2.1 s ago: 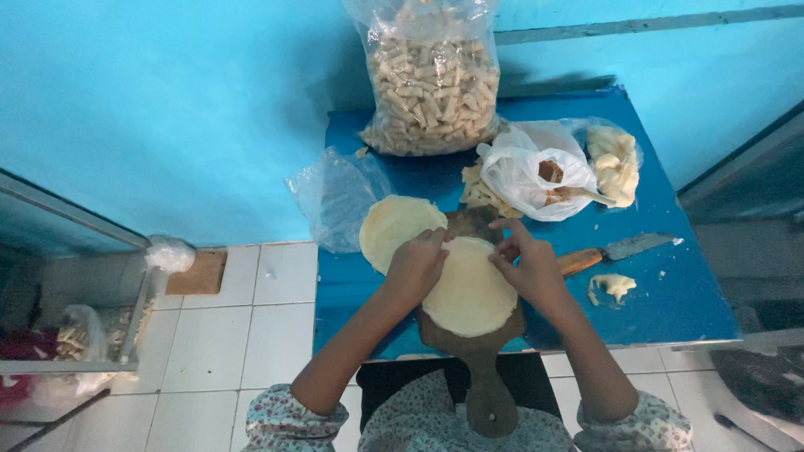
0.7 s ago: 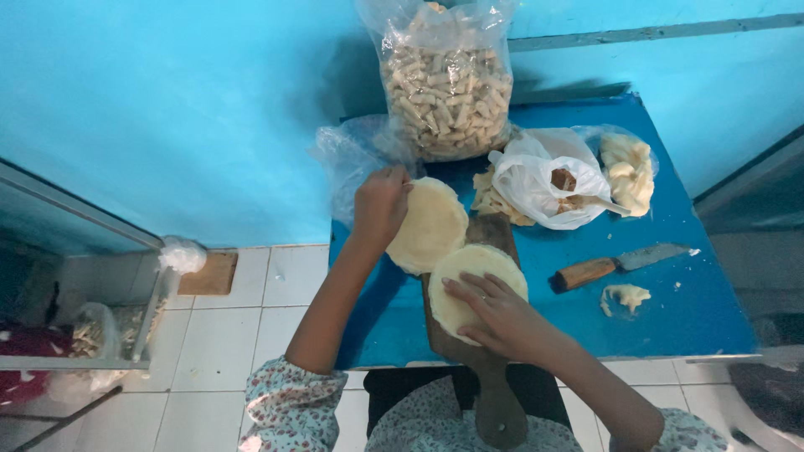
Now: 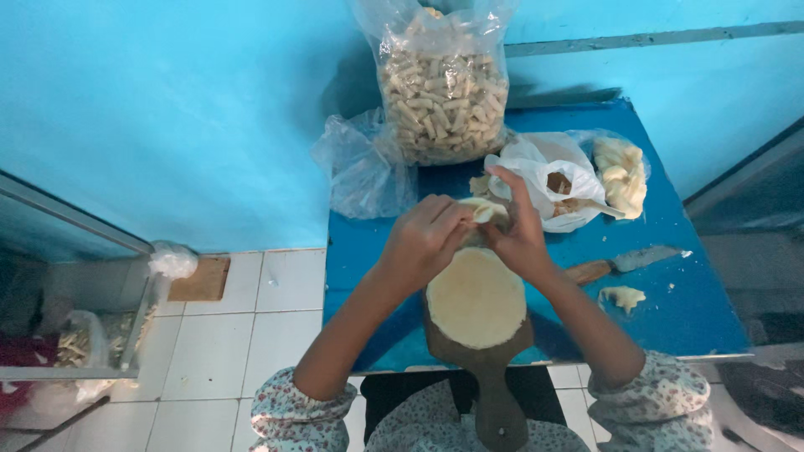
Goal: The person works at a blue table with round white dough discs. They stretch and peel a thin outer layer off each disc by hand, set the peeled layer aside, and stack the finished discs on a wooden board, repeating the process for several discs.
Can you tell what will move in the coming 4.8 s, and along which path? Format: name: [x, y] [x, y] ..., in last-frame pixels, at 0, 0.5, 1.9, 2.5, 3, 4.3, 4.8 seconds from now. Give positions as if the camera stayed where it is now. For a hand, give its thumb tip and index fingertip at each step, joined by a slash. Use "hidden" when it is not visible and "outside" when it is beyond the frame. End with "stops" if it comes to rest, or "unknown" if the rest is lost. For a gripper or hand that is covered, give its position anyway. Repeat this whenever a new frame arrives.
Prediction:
stack of round dough wrappers: [477, 213] [475, 231] [440, 224] [398, 208] [438, 235] [421, 217] [421, 217]
thin round dough wrapper: hidden hidden [484, 224] [570, 198] [518, 222] [457, 238] [458, 249]
left hand: [470, 226]/[466, 218] [461, 232]/[458, 218] [421, 203]/[422, 206] [386, 188]/[389, 183] [418, 214]/[412, 211] [436, 220]/[435, 222] [455, 231]/[449, 229]
right hand: [468, 226]/[490, 167] [470, 223]/[501, 163] [480, 214]/[502, 170] [565, 176]/[601, 146] [517, 200]/[542, 150] [475, 234]/[486, 187] [472, 233]/[491, 185]

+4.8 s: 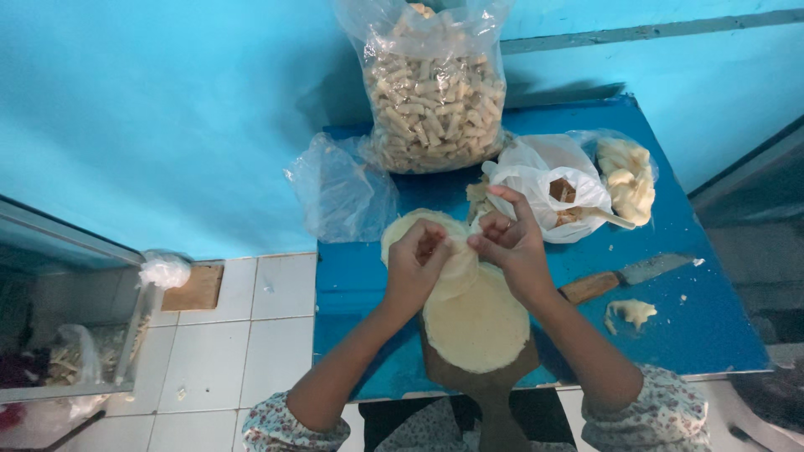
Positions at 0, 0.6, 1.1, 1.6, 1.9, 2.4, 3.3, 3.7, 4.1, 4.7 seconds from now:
thin round dough wrapper: [456, 257] [438, 247] [455, 251] [446, 242] [452, 257] [447, 249] [471, 243] [508, 221] [574, 264] [502, 385]
thin round dough wrapper: hidden hidden hidden hidden hidden hidden [426, 250] [409, 231] [435, 253] [422, 280]
left hand: [453, 239]/[446, 237] [412, 221]/[408, 237] [465, 265]/[442, 252] [417, 221]/[405, 238] [454, 255]/[441, 232] [423, 229]/[420, 226] [411, 222]/[406, 219] [354, 203]/[351, 201] [406, 214]/[402, 212] [499, 341]/[511, 308]
right hand: [470, 241]/[489, 189] [463, 245]/[472, 197] [465, 246]/[485, 186] [479, 229]/[495, 185] [455, 255]/[468, 195] [463, 249]/[471, 194] [479, 233]/[492, 188] [548, 200]/[579, 169] [611, 218]/[656, 196] [533, 331]/[535, 288]

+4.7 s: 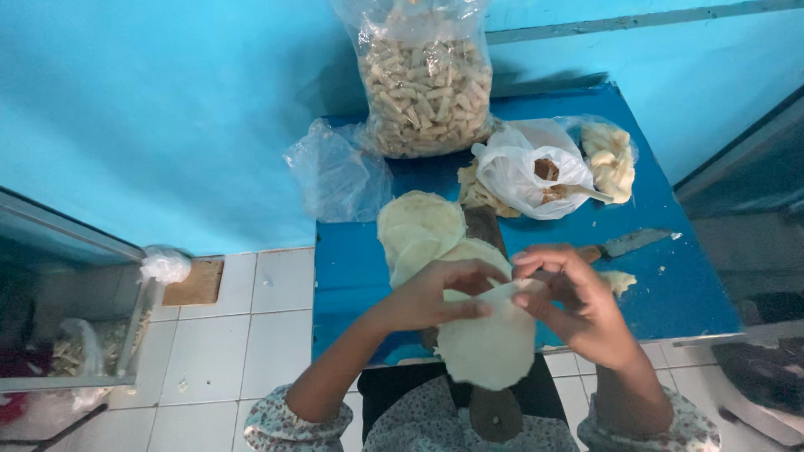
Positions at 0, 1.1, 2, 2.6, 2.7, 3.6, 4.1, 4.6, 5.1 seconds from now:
thin round dough wrapper: [487, 336] [470, 289] [466, 289] [466, 283] [466, 283] [466, 283] hidden hidden hidden
thin round dough wrapper: [420, 256] [420, 256] [420, 256] [419, 246] [419, 246] [481, 341] [466, 291] stops
left hand: [489, 313]/[501, 283] [436, 267]/[442, 246] [432, 329]/[439, 318] [415, 260]/[406, 253] [409, 252]/[402, 247] [448, 322]/[439, 311] [437, 260]/[437, 241] [419, 226]/[398, 204] [428, 213]/[417, 200]
right hand: [522, 305]/[523, 262] [490, 262]/[489, 225] [505, 329]/[498, 315] [473, 341]/[462, 311] [480, 336]/[470, 302] [502, 327]/[500, 275] [486, 266]/[491, 227] [466, 289]/[444, 249] [454, 215]/[468, 160]

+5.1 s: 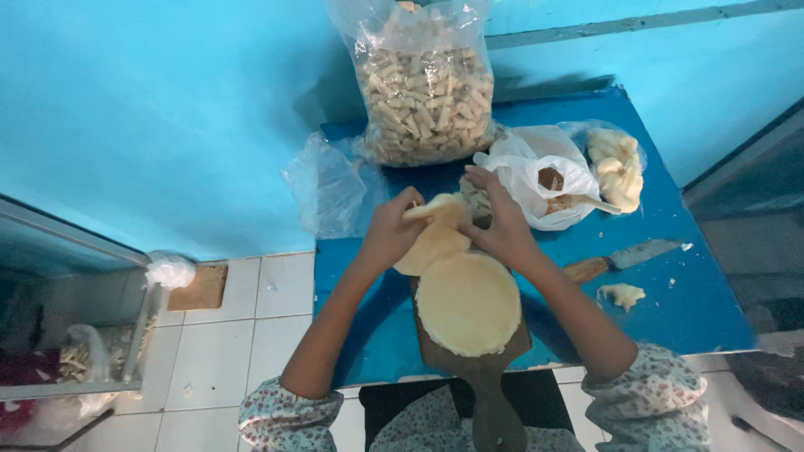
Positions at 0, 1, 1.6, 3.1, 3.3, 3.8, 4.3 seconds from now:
stack of round dough wrappers: [433, 235] [438, 237] [441, 233] [404, 211] [404, 217] [420, 250] [418, 243]
thin round dough wrapper: hidden hidden [460, 227] [510, 192] [522, 197] [520, 214] [471, 269]
left hand: [431, 220]/[419, 207] [441, 231]/[436, 226] [422, 226]/[420, 233] [370, 196]/[368, 205] [363, 200]/[367, 190] [407, 213]/[401, 213] [460, 263]/[452, 253]
right hand: [457, 223]/[471, 168] [445, 253]/[458, 198] [470, 226]/[487, 191] [553, 176]/[578, 152] [576, 170]/[601, 149] [537, 201]/[551, 159] [490, 263]/[487, 227]

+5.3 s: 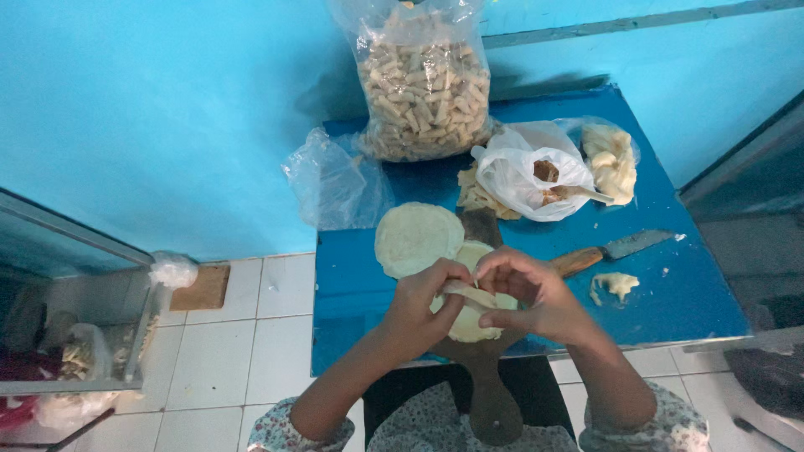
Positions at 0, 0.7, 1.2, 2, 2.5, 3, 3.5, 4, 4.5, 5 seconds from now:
stack of round dough wrappers: [418, 239] [418, 239] [418, 239] [418, 239] [418, 239] [418, 239] [418, 239] [420, 248] [411, 226] [459, 208]
thin round dough wrapper: [470, 298] [478, 304] [478, 327] [468, 293] stops
left hand: [464, 291]/[464, 276] [456, 287]/[463, 270] [445, 298]/[445, 288] [440, 263]/[428, 253] [477, 262]/[475, 255] [474, 260]/[476, 254] [465, 250]/[466, 234] [422, 238]/[411, 212] [419, 217]/[404, 202] [443, 215]/[434, 202]
right hand: [484, 325]/[480, 279] [504, 275]/[512, 254] [516, 281]/[513, 255] [489, 259]/[491, 228] [492, 270]/[494, 231] [508, 280]/[509, 244] [512, 272]/[515, 245] [476, 307]/[460, 277] [476, 244]/[485, 200] [486, 212]/[491, 175]

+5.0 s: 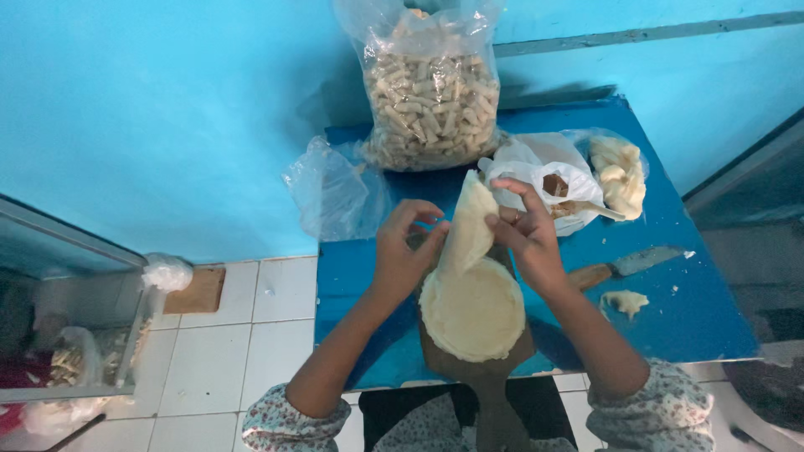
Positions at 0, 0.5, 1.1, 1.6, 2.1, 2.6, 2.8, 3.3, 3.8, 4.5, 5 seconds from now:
stack of round dough wrappers: [469, 226] [465, 235] [463, 237] [465, 237] [465, 242] [464, 248] [467, 246] [464, 247] [465, 247] [463, 253] [462, 258]
left hand: [446, 226]/[437, 212] [462, 240]/[454, 235] [462, 242]/[452, 235] [454, 242]/[452, 240] [459, 244]/[452, 242] [455, 245]/[445, 236] [461, 249]/[456, 233] [458, 242]/[447, 245] [461, 249]/[447, 237] [444, 231]/[437, 235] [459, 236]/[455, 229]
right hand: [490, 223]/[496, 185] [473, 237]/[486, 198] [472, 240]/[484, 201] [476, 241]/[485, 202] [475, 246]/[480, 204] [468, 251]/[482, 199] [468, 254]/[480, 197] [466, 251]/[480, 195] [477, 255]/[490, 200] [473, 241]/[493, 188] [473, 252]/[486, 195]

